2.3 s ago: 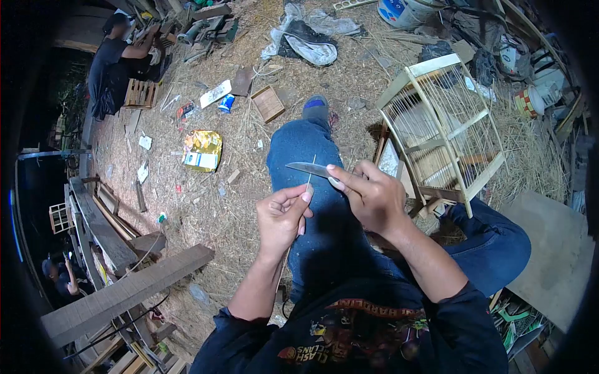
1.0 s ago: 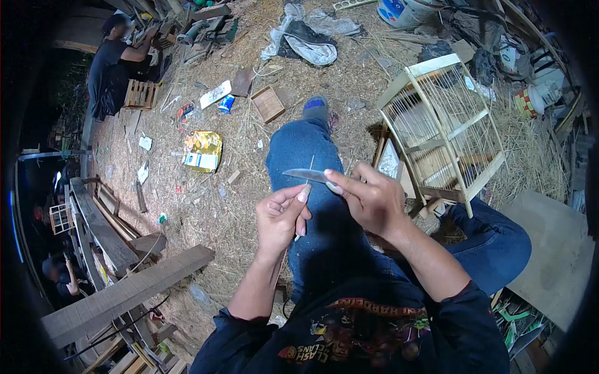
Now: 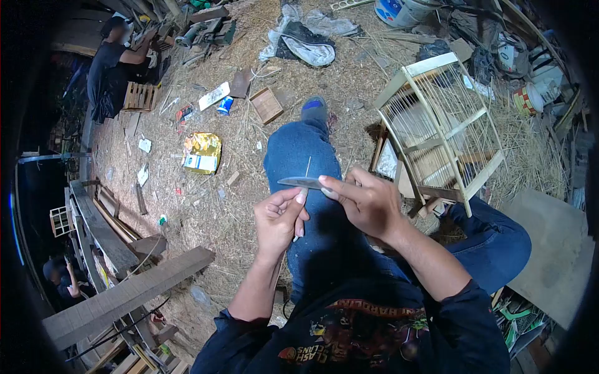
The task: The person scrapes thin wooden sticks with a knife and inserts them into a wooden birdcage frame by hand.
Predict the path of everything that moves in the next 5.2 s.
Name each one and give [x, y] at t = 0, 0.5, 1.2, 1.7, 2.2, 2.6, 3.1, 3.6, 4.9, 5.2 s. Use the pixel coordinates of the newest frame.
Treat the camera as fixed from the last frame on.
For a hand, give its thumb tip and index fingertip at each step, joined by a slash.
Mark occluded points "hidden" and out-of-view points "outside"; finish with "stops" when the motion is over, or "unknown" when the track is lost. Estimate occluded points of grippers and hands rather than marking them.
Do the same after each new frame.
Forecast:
knife with steel blade: [315, 184] [323, 170] [311, 187] [313, 186] [313, 182] [313, 180] [315, 177] [320, 165] [311, 185] [314, 181]
right hand: [336, 193]/[323, 182] [339, 181]/[331, 167] [331, 198]/[320, 184] [332, 196]/[321, 184] [331, 191]/[321, 180] [332, 189]/[321, 177] [334, 187]/[322, 174] [336, 179]/[326, 167] [330, 194]/[319, 180] [332, 193]/[321, 180]

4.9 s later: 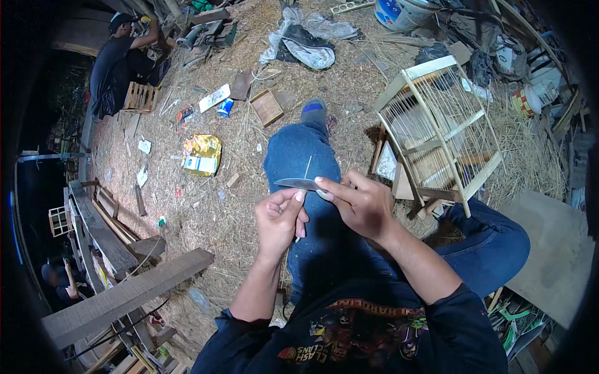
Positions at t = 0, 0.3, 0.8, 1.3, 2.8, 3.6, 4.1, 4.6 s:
knife with steel blade: [313, 185] [316, 181] [320, 173] [314, 192] [324, 169] [328, 164] [314, 192] [317, 187]
right hand: [331, 194]/[321, 180] [333, 193]/[323, 180] [336, 184]/[327, 171] [331, 201]/[322, 189] [337, 180]/[331, 167] [340, 176]/[334, 163] [333, 201]/[324, 188] [335, 197]/[326, 185]

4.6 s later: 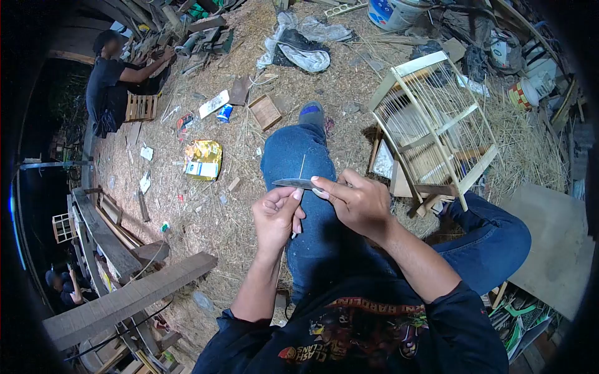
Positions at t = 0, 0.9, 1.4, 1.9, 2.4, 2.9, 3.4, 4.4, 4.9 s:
knife with steel blade: [310, 184] [310, 179] [314, 168] [318, 162] [328, 149] [364, 150] [371, 154] hidden hidden
thin wooden stick: [293, 213] [292, 213] [293, 213] [293, 213] [293, 214] [314, 219] [344, 227] [361, 217] [366, 212]
right hand: [328, 193]/[319, 182] [327, 189]/[318, 175] [331, 179]/[321, 168] [331, 174]/[323, 163] [334, 163]/[334, 147] [337, 155]/[337, 162] [348, 166]/[349, 176] [391, 172]/[391, 159] [386, 166]/[387, 152]

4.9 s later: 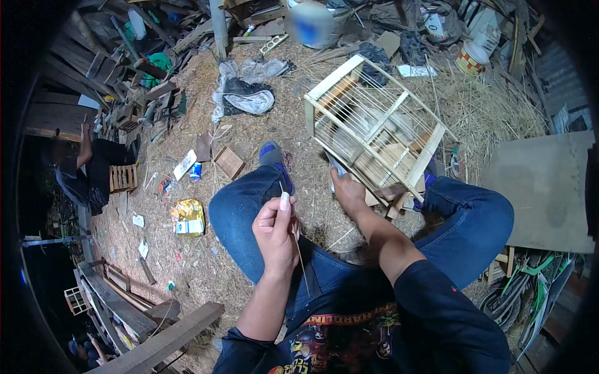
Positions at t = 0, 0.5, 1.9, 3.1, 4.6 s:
thin wooden stick: [297, 239] [318, 231] [456, 143] [425, 148] [419, 145]
wooden birdcage frame: [377, 133] [377, 133] [374, 134] [349, 145] [350, 145]
left hand: [282, 200]/[290, 199] [293, 190]/[295, 188] [359, 71]/[350, 65] [316, 89]/[307, 84] [316, 89]/[306, 85]
right hand: [340, 183]/[337, 170] [332, 186]/[336, 179] [439, 120]/[438, 121] [418, 135]/[414, 138] [414, 136]/[411, 137]

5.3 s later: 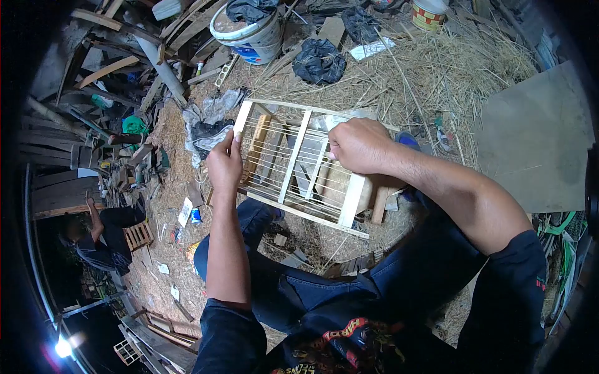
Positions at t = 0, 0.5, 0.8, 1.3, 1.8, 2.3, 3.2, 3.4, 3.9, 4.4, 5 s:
thin wooden stick: [354, 161] [350, 162] [356, 148] [353, 141] [351, 140] [351, 142] [351, 147] [350, 148] [341, 146] [318, 137] [310, 134]
left hand: [237, 136]/[231, 132] [237, 136]/[231, 132] [235, 139]/[230, 133] [235, 140]/[230, 134] [235, 140]/[230, 133] [235, 140]/[229, 133] [242, 145]/[237, 135] [244, 146]/[240, 138] [246, 148]/[243, 141] [244, 128]/[244, 122] [252, 127]/[252, 119]
right hand: [338, 152]/[344, 152] [337, 153]/[347, 150] [347, 136]/[351, 139] [342, 131]/[342, 131] [344, 130]/[342, 131] unknown

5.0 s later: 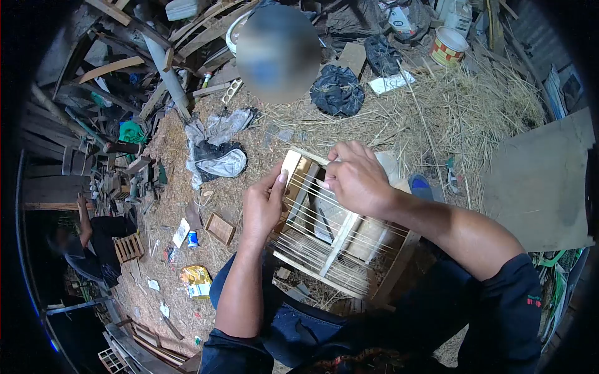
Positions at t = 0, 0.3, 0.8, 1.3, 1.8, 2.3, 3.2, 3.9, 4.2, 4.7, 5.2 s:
right hand: [332, 181]/[333, 180] [329, 179]/[330, 178] [326, 178]/[328, 176] [324, 178]/[325, 175] [318, 177]/[325, 175] [317, 177]/[324, 174] [316, 173]/[320, 173] [316, 176]/[322, 173] [314, 175]/[323, 174] [316, 174]/[322, 174] [318, 171]/[323, 173]

